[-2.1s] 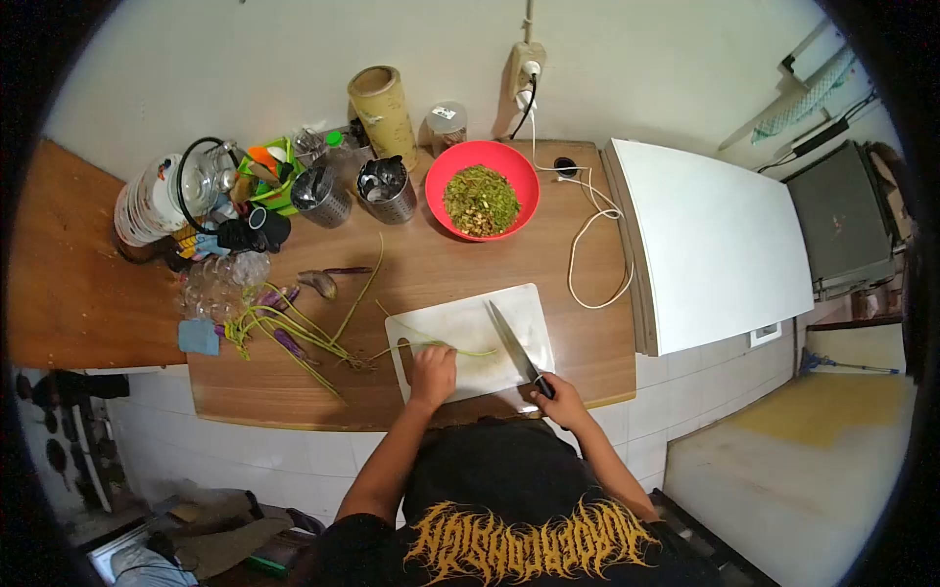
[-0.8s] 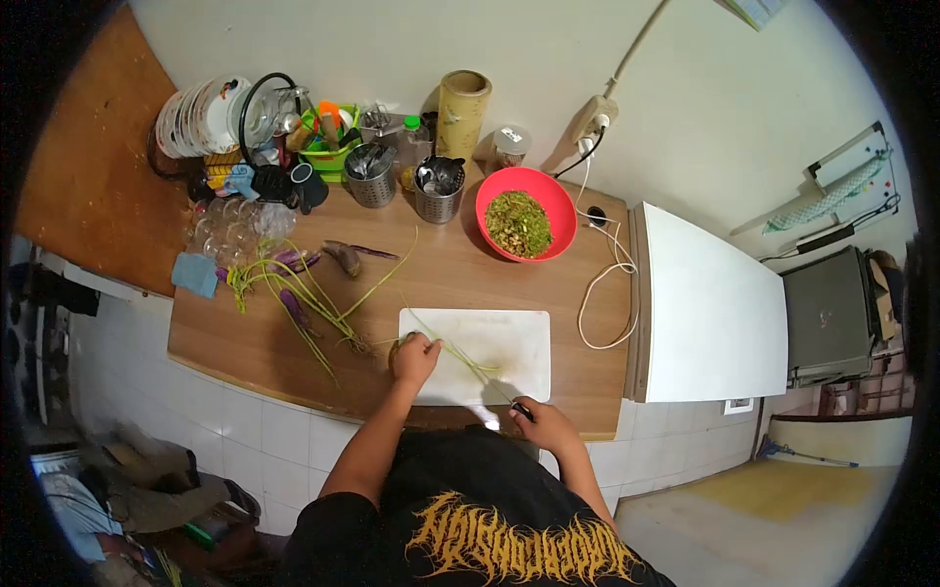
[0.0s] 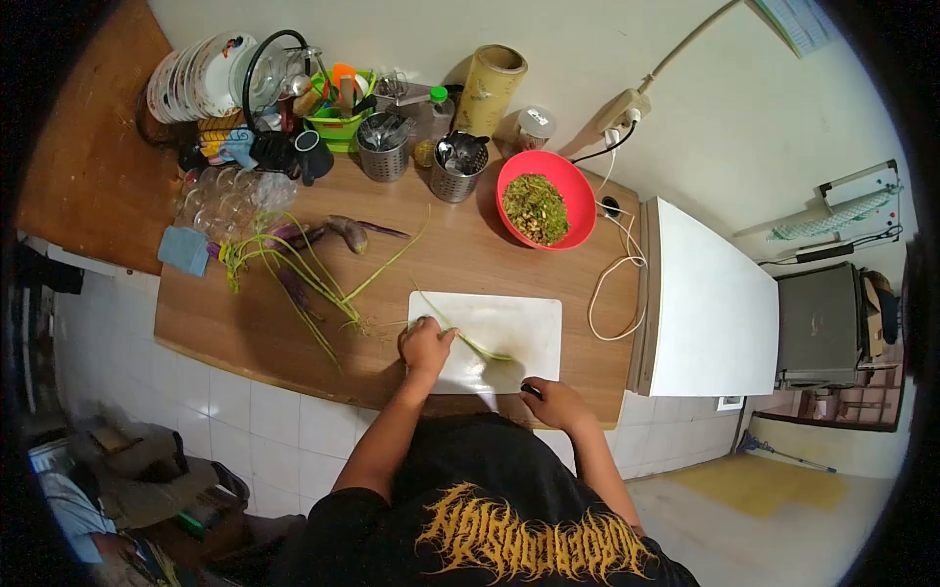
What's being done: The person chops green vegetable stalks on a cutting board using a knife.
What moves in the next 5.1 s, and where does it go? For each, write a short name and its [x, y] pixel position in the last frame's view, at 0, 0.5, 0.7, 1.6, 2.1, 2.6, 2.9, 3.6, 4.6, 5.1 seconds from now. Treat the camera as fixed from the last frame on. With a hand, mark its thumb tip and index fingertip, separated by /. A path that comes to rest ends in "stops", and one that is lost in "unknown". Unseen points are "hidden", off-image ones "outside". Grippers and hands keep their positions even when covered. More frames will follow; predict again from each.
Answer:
black-handled kitchen knife: [508, 377] [514, 372] [522, 371] [530, 377] [530, 376] [533, 378] [533, 378] [541, 380] stops
left hand: [456, 330]/[436, 334] [456, 332]/[436, 333] [457, 332]/[436, 332] [456, 331]/[438, 333] [470, 344]/[448, 347] [472, 344]/[450, 347] [475, 344]/[454, 349] stops
right hand: [523, 395]/[527, 385] [528, 386]/[532, 380] [535, 385]/[538, 377] [543, 395]/[544, 384] [543, 393]/[545, 385] [550, 397]/[548, 387] [552, 402]/[549, 391] [558, 406]/[556, 394] [572, 411]/[565, 401] [570, 413]/[562, 405]

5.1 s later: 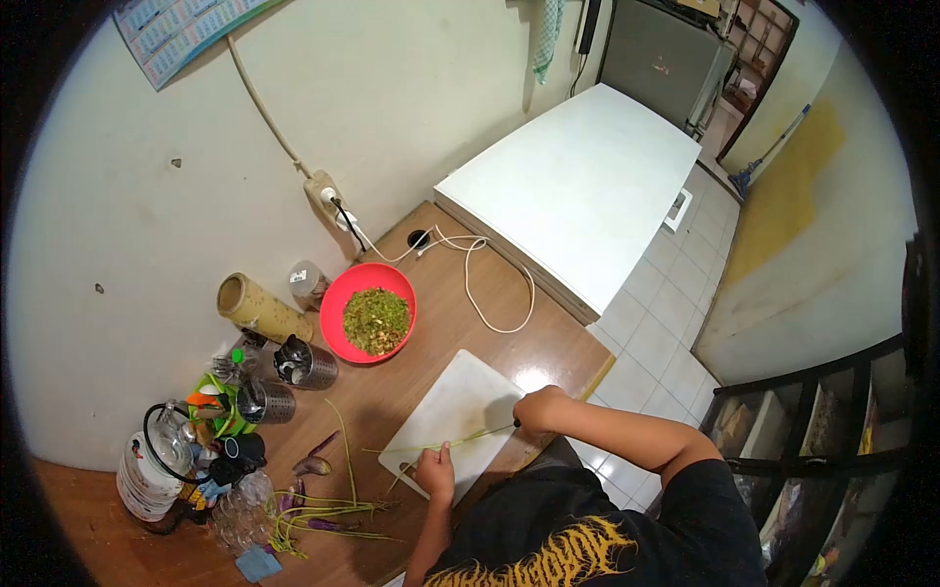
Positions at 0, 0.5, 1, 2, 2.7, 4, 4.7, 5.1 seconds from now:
black-handled kitchen knife: [496, 430] [501, 427] [496, 425] [498, 409] [517, 402] [434, 438] [359, 512] [391, 505]
long green vegetable stalk: [439, 446] [438, 446] [436, 449] [455, 446] [461, 442] [432, 475] [382, 543] [376, 560]
left hand: [448, 445]/[440, 462] [447, 444]/[440, 461] [444, 445]/[438, 460] [461, 436]/[460, 453] [462, 435]/[460, 454] [435, 470]/[429, 471] [395, 541]/[390, 543] [369, 559]/[369, 553]
right hand: [534, 427]/[529, 423] [534, 426]/[534, 419] [536, 420]/[525, 412] [529, 392]/[523, 385] [553, 385]/[548, 380] [482, 455]/[480, 449] [412, 548]/[405, 533] [443, 534]/[435, 520]

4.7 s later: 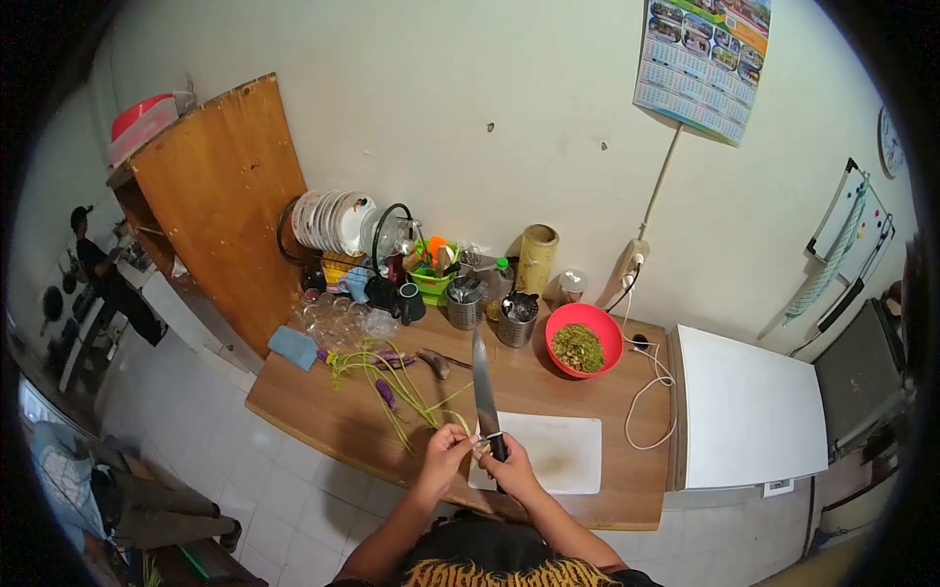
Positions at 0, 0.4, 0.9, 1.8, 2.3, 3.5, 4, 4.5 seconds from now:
black-handled kitchen knife: [486, 399] [489, 426] [518, 358] [529, 456] [511, 425] [535, 440] [602, 472] [613, 463]
long green vegetable stalk: [464, 430] [438, 434] [416, 428] [456, 439] [476, 464] [450, 454] [406, 395] [476, 443]
thin curved green stalk piece: hidden [484, 461] [523, 413] [558, 414] stops
left hand: [474, 438]/[467, 436] [438, 427]/[441, 426] [414, 430]/[421, 428] [458, 442]/[459, 446] [477, 464]/[471, 471] [453, 451]/[459, 458] [401, 392]/[402, 388] [505, 456]/[508, 457]
right hand: [476, 454]/[482, 444] [484, 477]/[492, 466] [512, 409]/[519, 403] [525, 490]/[531, 486] [496, 469]/[509, 452] [537, 477]/[543, 465] [587, 493]/[590, 490] [596, 487]/[597, 488]

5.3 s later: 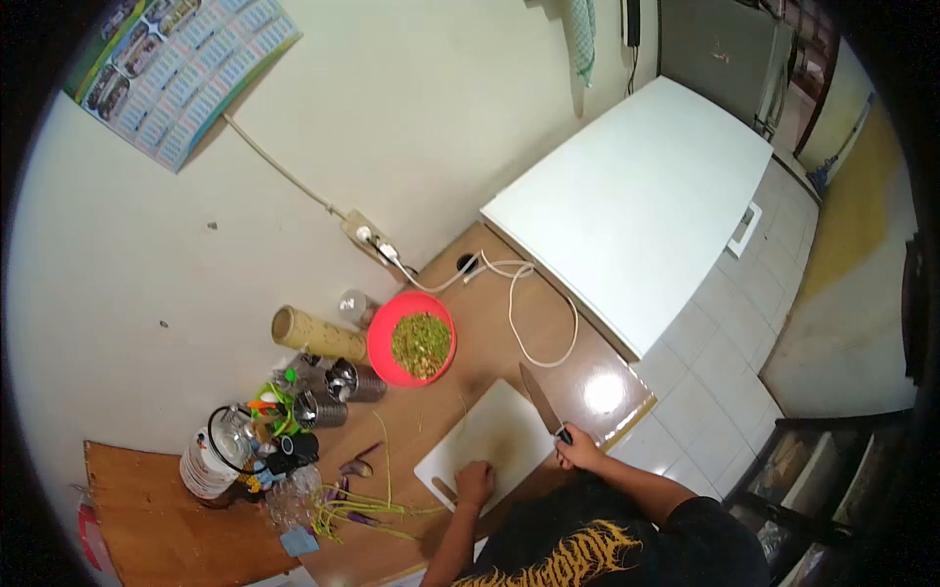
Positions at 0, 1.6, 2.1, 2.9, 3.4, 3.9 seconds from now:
black-handled kitchen knife: [545, 406] hidden [501, 458] [491, 458] stops

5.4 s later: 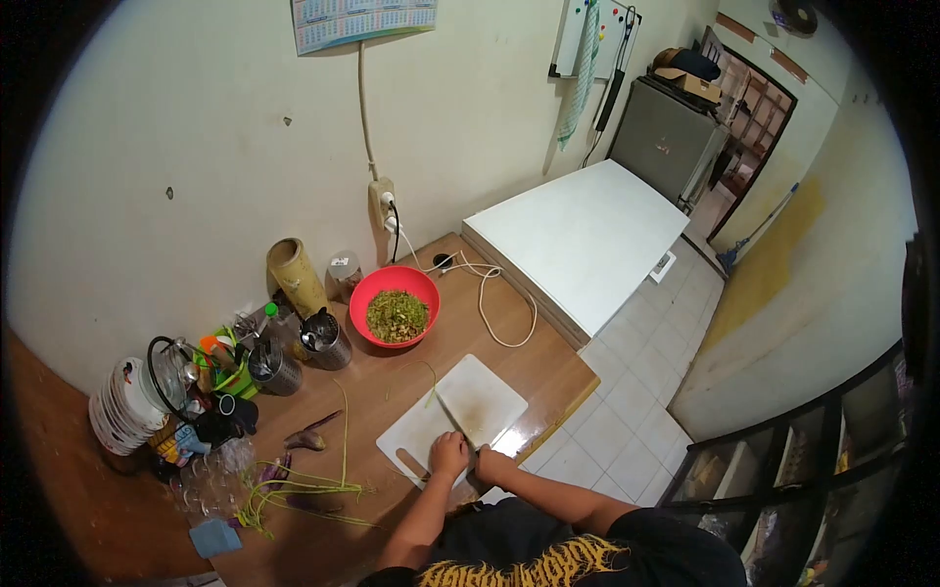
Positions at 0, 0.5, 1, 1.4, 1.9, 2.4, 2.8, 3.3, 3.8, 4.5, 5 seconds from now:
black-handled kitchen knife: [457, 424] [456, 427] [459, 423] [493, 412] [487, 393] [487, 377] [487, 381] [485, 381] [485, 379] [488, 380] [488, 406]
long green vegetable stalk: [427, 474] [427, 474] [425, 478] [430, 474] [455, 458] [467, 442] [465, 449] [465, 449] [468, 446] [468, 443] [451, 466]
left hand: [464, 442]/[461, 441] [463, 443]/[460, 441] [461, 446]/[460, 444] [466, 446]/[463, 442] [490, 433]/[475, 423] [488, 419]/[482, 419] [480, 428]/[473, 428] [483, 427]/[474, 425] [486, 423]/[481, 424] [483, 409]/[481, 407] [471, 443]/[466, 443]
right hand: [479, 460]/[486, 455] [479, 460]/[486, 455] [479, 453]/[488, 447] [501, 443]/[510, 444] [510, 413]/[514, 411] [514, 391]/[513, 391] [514, 391]/[511, 390] [513, 393]/[512, 393] [515, 392]/[512, 391] [515, 393]/[511, 392] [517, 411]/[516, 410]

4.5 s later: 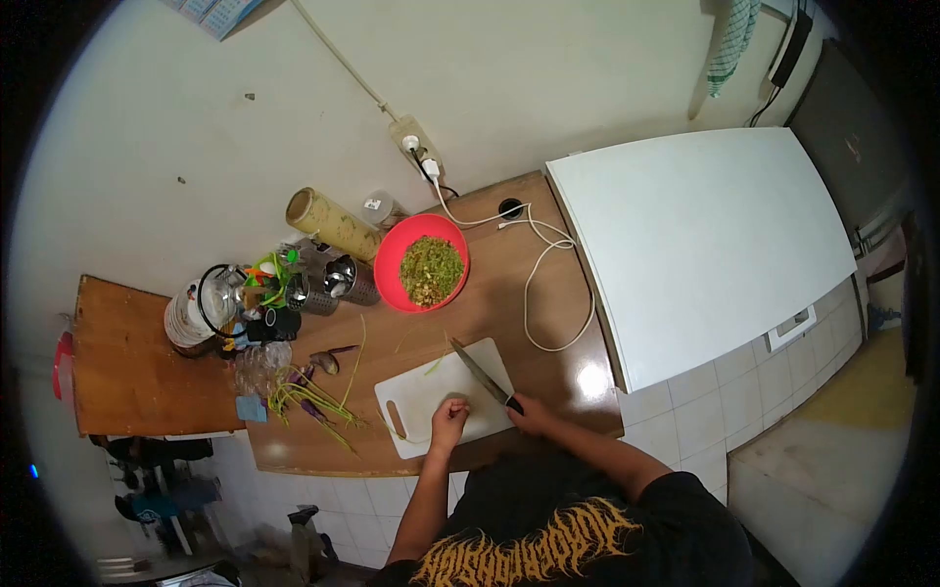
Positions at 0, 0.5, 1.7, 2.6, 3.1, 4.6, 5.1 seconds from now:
black-handled kitchen knife: [488, 380] [470, 409] [468, 391] [460, 397] [459, 397] [470, 386] [470, 388]
long green vegetable stalk: [429, 436] [415, 442] [415, 411] [414, 412] [413, 412] [424, 436] [435, 432]
left hand: [467, 408]/[466, 405] [446, 430]/[443, 427] [448, 408]/[448, 407] [447, 411]/[451, 410] [448, 417]/[449, 415] [464, 406]/[461, 406] [472, 407]/[466, 400]
right hand: [506, 409]/[509, 402] [492, 431]/[501, 425] [466, 425]/[481, 428] [453, 430]/[470, 432] [452, 432]/[466, 434] [500, 409]/[507, 402] [497, 414]/[507, 408]

